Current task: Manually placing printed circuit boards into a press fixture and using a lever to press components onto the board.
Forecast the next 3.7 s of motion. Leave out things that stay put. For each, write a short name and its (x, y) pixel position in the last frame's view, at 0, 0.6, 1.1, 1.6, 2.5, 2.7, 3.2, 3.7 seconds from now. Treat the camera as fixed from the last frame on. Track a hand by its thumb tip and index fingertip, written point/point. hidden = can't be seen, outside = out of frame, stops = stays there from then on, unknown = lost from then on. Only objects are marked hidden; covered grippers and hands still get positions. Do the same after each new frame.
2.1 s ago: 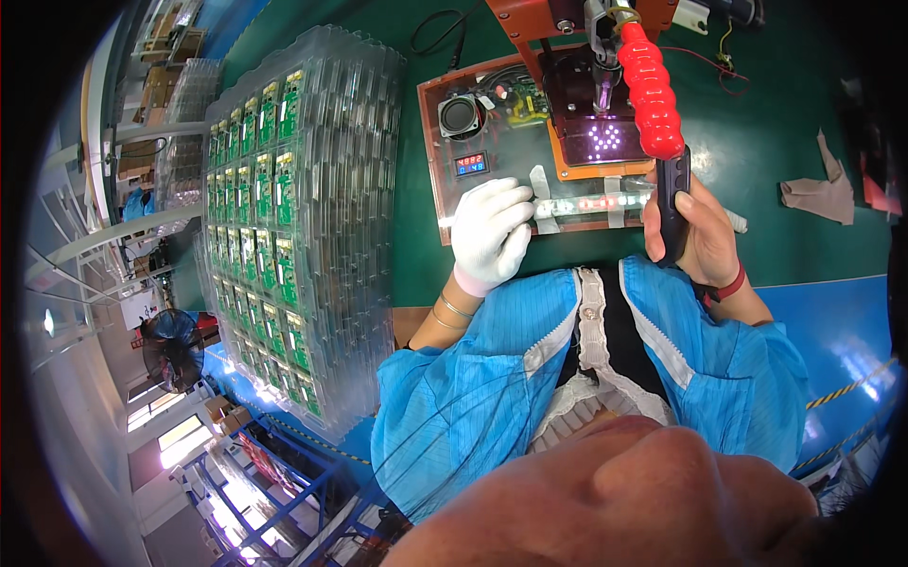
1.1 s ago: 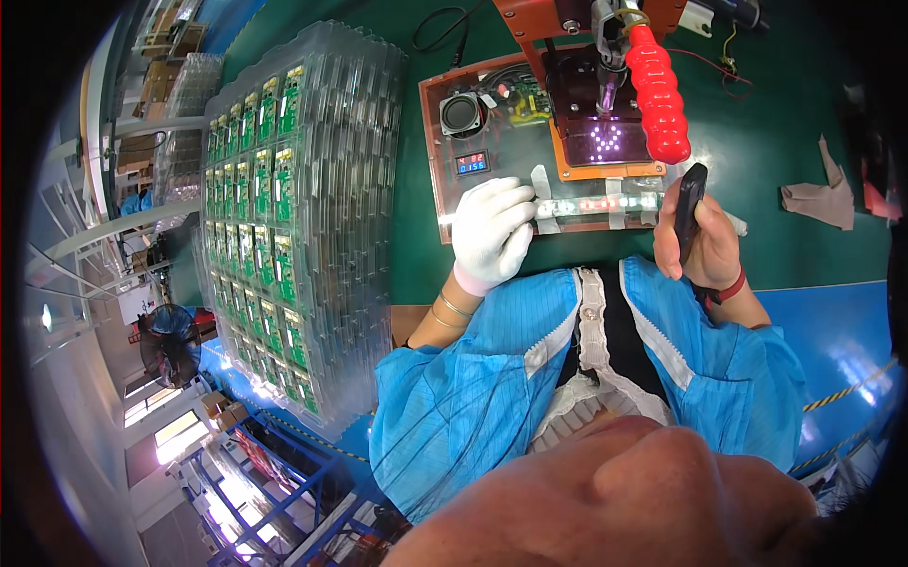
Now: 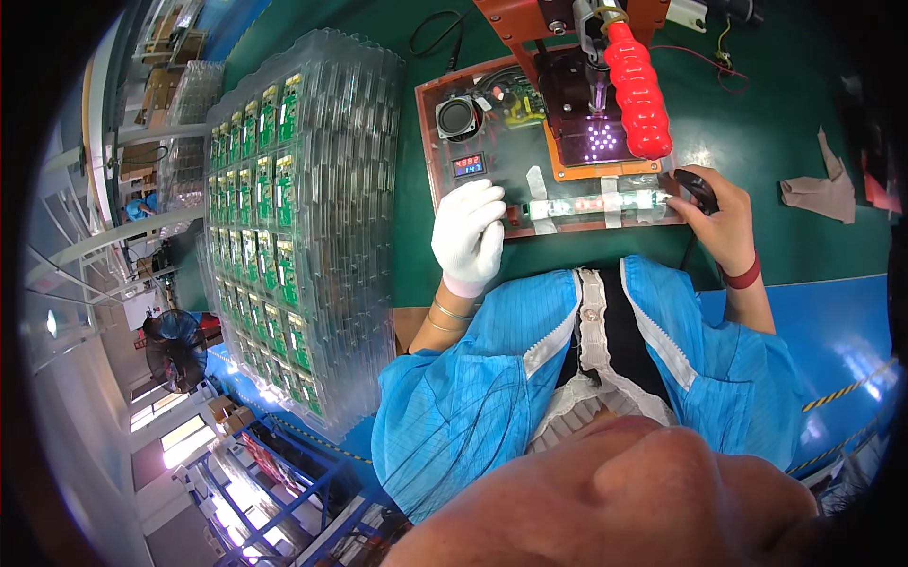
black handheld device: (695, 190) (694, 215) (754, 166) (698, 187) hidden hidden hidden hidden
red-handled press lever: (638, 91) (638, 91) (638, 91) (640, 68) hidden hidden hidden hidden
green circuit board: (602, 140) (602, 140) (602, 140) hidden hidden hidden (203, 303) (236, 319)
left hand: (502, 222)/(505, 209) (490, 222)/(493, 210) (465, 213)/(444, 176) (460, 211)/(433, 174) (588, 157)/(597, 137) (553, 180)/(581, 166) (198, 321)/(191, 307) (230, 331)/(226, 324)
right hand: (675, 205)/(678, 173) (678, 230)/(673, 197) (726, 166)/(733, 131) (651, 89)/(648, 62) unknown

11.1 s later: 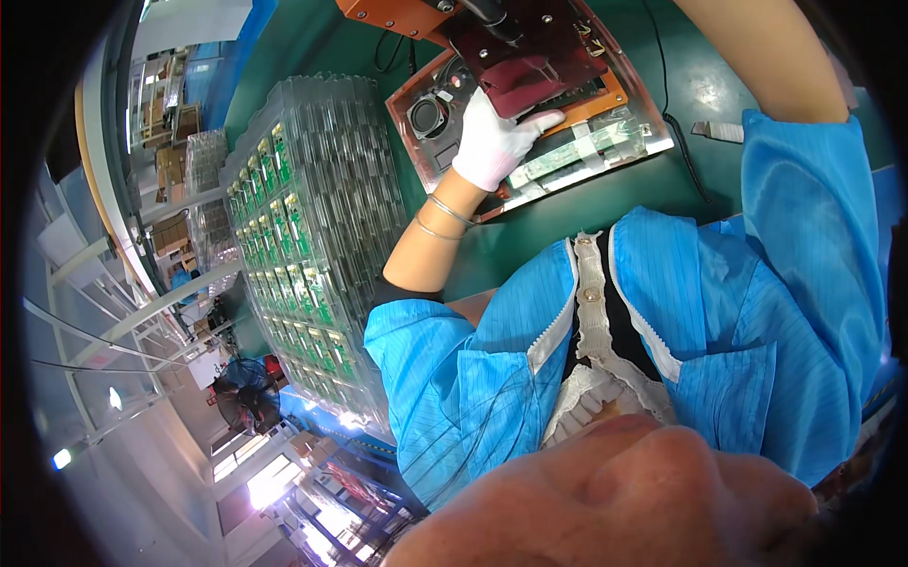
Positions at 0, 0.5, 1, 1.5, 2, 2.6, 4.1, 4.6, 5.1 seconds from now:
black handheld device: hidden hidden hidden hidden (545, 24) (684, 39) hidden (687, 49) (670, 100)
red-handled press lever: hidden hidden hidden hidden outside (554, 49) stops
green circuit board: (556, 102) (583, 93) (581, 91) (550, 93) stops
left hand: (560, 119)/(551, 86) (588, 142)/(567, 94) (593, 150)/(562, 94) (562, 171)/(540, 117) (480, 189)/(458, 155) (452, 184)/(427, 146) (429, 178)/(411, 146) stops

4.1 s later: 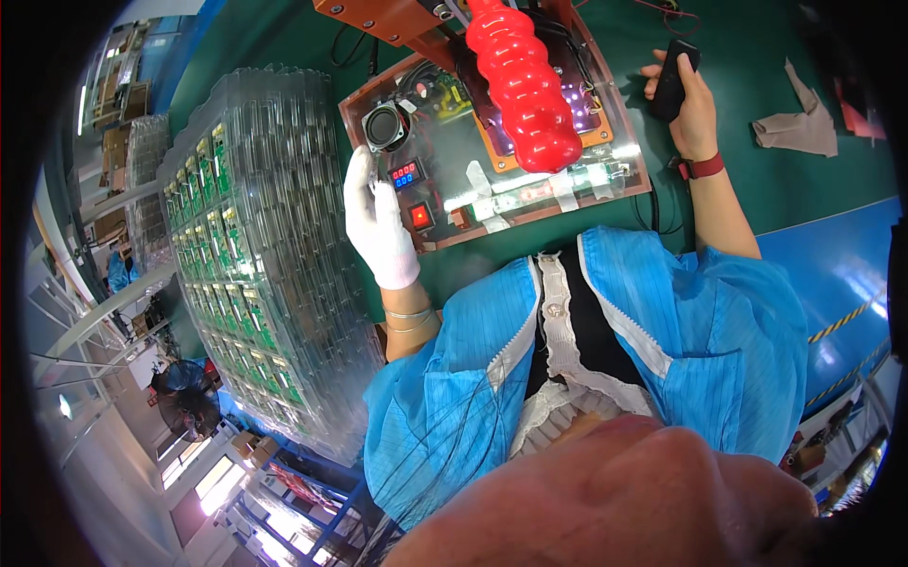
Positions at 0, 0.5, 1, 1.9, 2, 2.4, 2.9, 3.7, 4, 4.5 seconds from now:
black handheld device: hidden (675, 81) (651, 135) (674, 103) (675, 104) (673, 101) (671, 106) (695, 98) (688, 99) (679, 98)

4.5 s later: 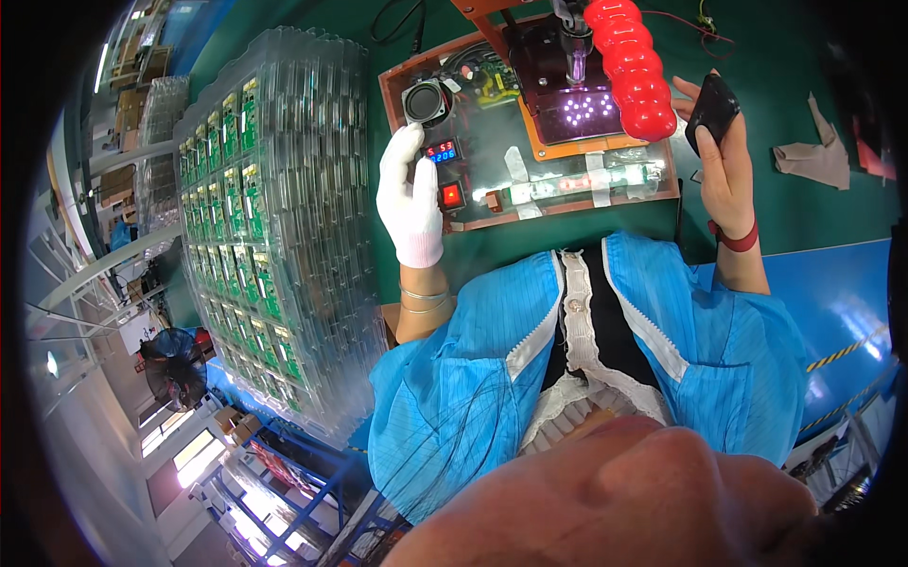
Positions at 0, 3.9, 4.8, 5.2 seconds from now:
black handheld device: (712, 115) (709, 110) (728, 126) (633, 217)
left hand: (420, 165)/(416, 131) (446, 179)/(448, 150) (444, 182)/(448, 154) (468, 183)/(475, 166)
right hand: (700, 128)/(697, 78) (703, 117)/(698, 77) (725, 127)/(712, 87) (633, 223)/(621, 185)

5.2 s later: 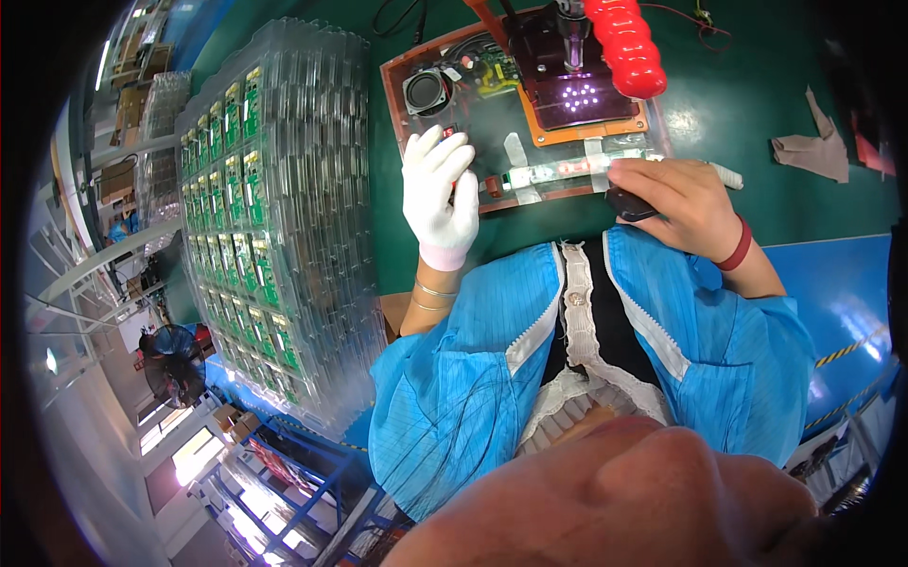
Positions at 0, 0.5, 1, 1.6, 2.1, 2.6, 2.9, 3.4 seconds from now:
left hand: (466, 172)/(473, 154) (513, 183)/(521, 164) (528, 191)/(539, 171) (518, 201)/(526, 184) stops

